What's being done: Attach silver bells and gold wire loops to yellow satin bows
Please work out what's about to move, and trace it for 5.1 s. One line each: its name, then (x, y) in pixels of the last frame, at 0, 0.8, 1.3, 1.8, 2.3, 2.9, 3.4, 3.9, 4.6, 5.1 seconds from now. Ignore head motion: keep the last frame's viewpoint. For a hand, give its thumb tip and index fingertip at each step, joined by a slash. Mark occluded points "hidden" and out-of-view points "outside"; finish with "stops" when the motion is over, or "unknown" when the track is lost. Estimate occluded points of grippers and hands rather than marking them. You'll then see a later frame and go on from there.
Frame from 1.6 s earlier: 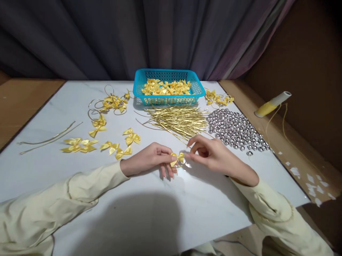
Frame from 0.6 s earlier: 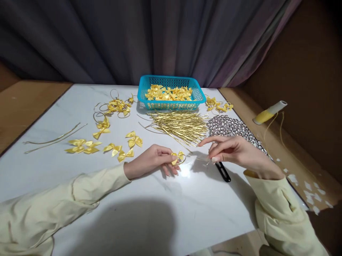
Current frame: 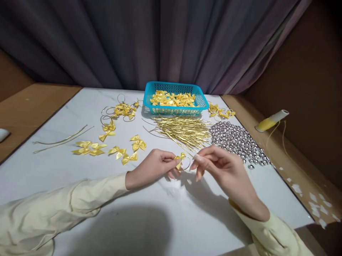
left hand: (183, 161)/(182, 172) (186, 160)/(190, 168) (187, 162)/(189, 172) (187, 164)/(189, 172) (187, 166)/(189, 173) (187, 167)/(189, 173) (187, 162)/(189, 173) (187, 158)/(187, 168) (187, 159)/(188, 172) (187, 159)/(190, 170)
right hand: (199, 157)/(199, 162) (196, 166)/(193, 170) (196, 166)/(194, 171) (196, 167)/(193, 173) (198, 166)/(195, 172) (198, 167)/(195, 173) (198, 167)/(196, 173) (197, 165)/(195, 170) stops

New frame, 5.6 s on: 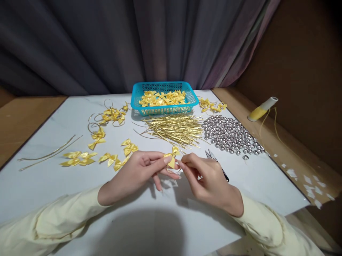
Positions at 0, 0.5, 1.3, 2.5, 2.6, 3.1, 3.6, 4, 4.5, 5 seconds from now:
yellow satin bow with gold loop and silver bell: (172, 156) (171, 160) (172, 159) (171, 162) (171, 162) (172, 162) (173, 163) (174, 165) (168, 160) (171, 165)
left hand: (173, 159)/(176, 171) (172, 167)/(172, 179) (169, 164)/(162, 182) (168, 166)/(165, 183) (168, 165)/(166, 182) (169, 163)/(163, 176) (169, 165)/(158, 175) (168, 167)/(160, 173) (165, 160)/(150, 169) (167, 164)/(151, 177)
right hand: (186, 169)/(182, 172) (179, 171)/(178, 178) (177, 173)/(180, 183) (178, 175)/(173, 177) (178, 176)/(173, 178) (177, 177)/(173, 180) (177, 178)/(172, 178) (177, 180)/(171, 177) (174, 185)/(175, 176) (171, 185)/(164, 186)

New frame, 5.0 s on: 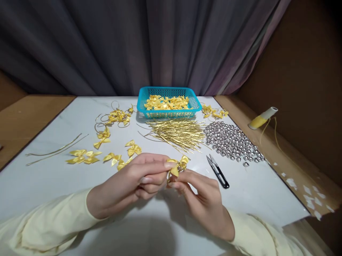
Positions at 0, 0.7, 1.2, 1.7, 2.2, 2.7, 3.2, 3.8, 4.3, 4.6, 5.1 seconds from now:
yellow satin bow with gold loop and silver bell: (177, 166) (174, 163) (175, 179) (180, 184) (181, 193) (182, 193) (178, 194) (176, 198) (176, 200) (176, 196) (173, 182)
sewing needle with yellow thread: hidden hidden hidden hidden (220, 145) (218, 144) hidden hidden hidden hidden (197, 157)
left hand: (174, 164)/(159, 176) (176, 166)/(161, 182) (176, 180)/(166, 194) (183, 188)/(166, 197) (184, 194)/(171, 206) (186, 194)/(170, 207) (181, 196)/(162, 205) (175, 198)/(161, 205) (172, 200)/(161, 214) (174, 197)/(161, 210) (176, 183)/(162, 195)
right hand: (177, 185)/(170, 186) (201, 167)/(199, 166) (178, 171)/(181, 186) (203, 151)/(199, 165) (237, 128)/(233, 141) (224, 131)/(217, 142) (182, 202)/(184, 189) (184, 200)/(185, 210) (184, 201)/(184, 209) (183, 197)/(181, 202) (203, 159)/(200, 155)

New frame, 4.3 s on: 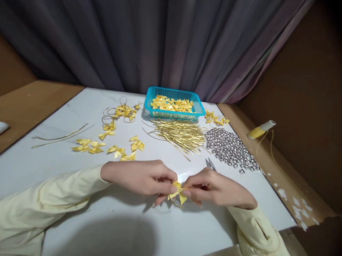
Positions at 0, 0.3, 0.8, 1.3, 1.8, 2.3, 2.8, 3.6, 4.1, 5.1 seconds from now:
yellow satin bow with gold loop and silver bell: (178, 193) (178, 190) (175, 178) (179, 159) (180, 157) (183, 155) (183, 155) (181, 154) (181, 156) (177, 159)
sewing needle with yellow thread: hidden hidden (201, 156) (191, 160) hidden hidden hidden hidden hidden hidden
left hand: (175, 192)/(164, 203) (177, 190)/(164, 200) (178, 178)/(164, 188) (178, 160)/(170, 176) (181, 161)/(173, 184) (182, 158)/(170, 188) (186, 161)/(176, 183) (182, 158)/(169, 178) (182, 161)/(173, 178) (178, 163)/(163, 176)
right hand: (185, 194)/(184, 203) (184, 191)/(181, 197) (207, 158)/(204, 154) (199, 161)/(193, 161) (184, 164)/(183, 164) (183, 166)/(180, 168) (184, 167)/(179, 169) (181, 170)/(176, 170) (180, 169)/(175, 173) (185, 168)/(185, 165)

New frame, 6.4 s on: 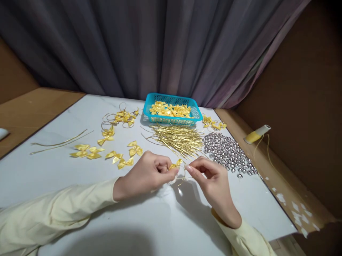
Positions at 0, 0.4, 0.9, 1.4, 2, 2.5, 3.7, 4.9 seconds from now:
yellow satin bow with gold loop and silver bell: (175, 166) (176, 169) (179, 171) (175, 167) (180, 168) (179, 167) (180, 175) (181, 177)
left hand: (177, 169)/(161, 179) (174, 173)/(161, 184) (175, 176)/(163, 190) (176, 171)/(164, 182) (180, 174)/(171, 183) (178, 172)/(172, 182) (178, 178)/(171, 187) (180, 182)/(170, 192)
right hand: (188, 166)/(189, 175) (183, 179)/(182, 186) (187, 167)/(189, 173) (183, 177)/(188, 185) (187, 177)/(193, 182) (181, 184)/(187, 195) (179, 193)/(185, 205) (185, 179)/(190, 189)

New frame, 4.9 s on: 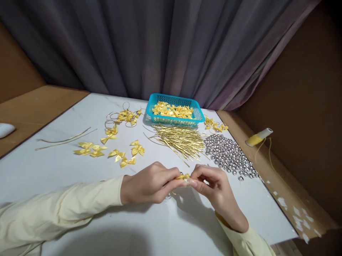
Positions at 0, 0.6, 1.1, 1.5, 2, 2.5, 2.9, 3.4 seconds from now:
yellow satin bow with gold loop and silver bell: (183, 177) (182, 174) (179, 163) (179, 163) (183, 165) (185, 164) (184, 165) (183, 162)
left hand: (183, 182)/(172, 192) (180, 177)/(174, 186) (180, 164)/(164, 175) (178, 164)/(163, 177) (180, 170)/(178, 178) (181, 164)/(165, 187) (184, 162)/(167, 186) (186, 166)/(179, 180)
right hand: (187, 179)/(193, 189) (184, 190)/(191, 202) (180, 183)/(180, 187) (184, 181)/(185, 174) (182, 180)/(179, 188) (184, 177)/(188, 191) (183, 178)/(186, 191) (182, 178)/(182, 190)

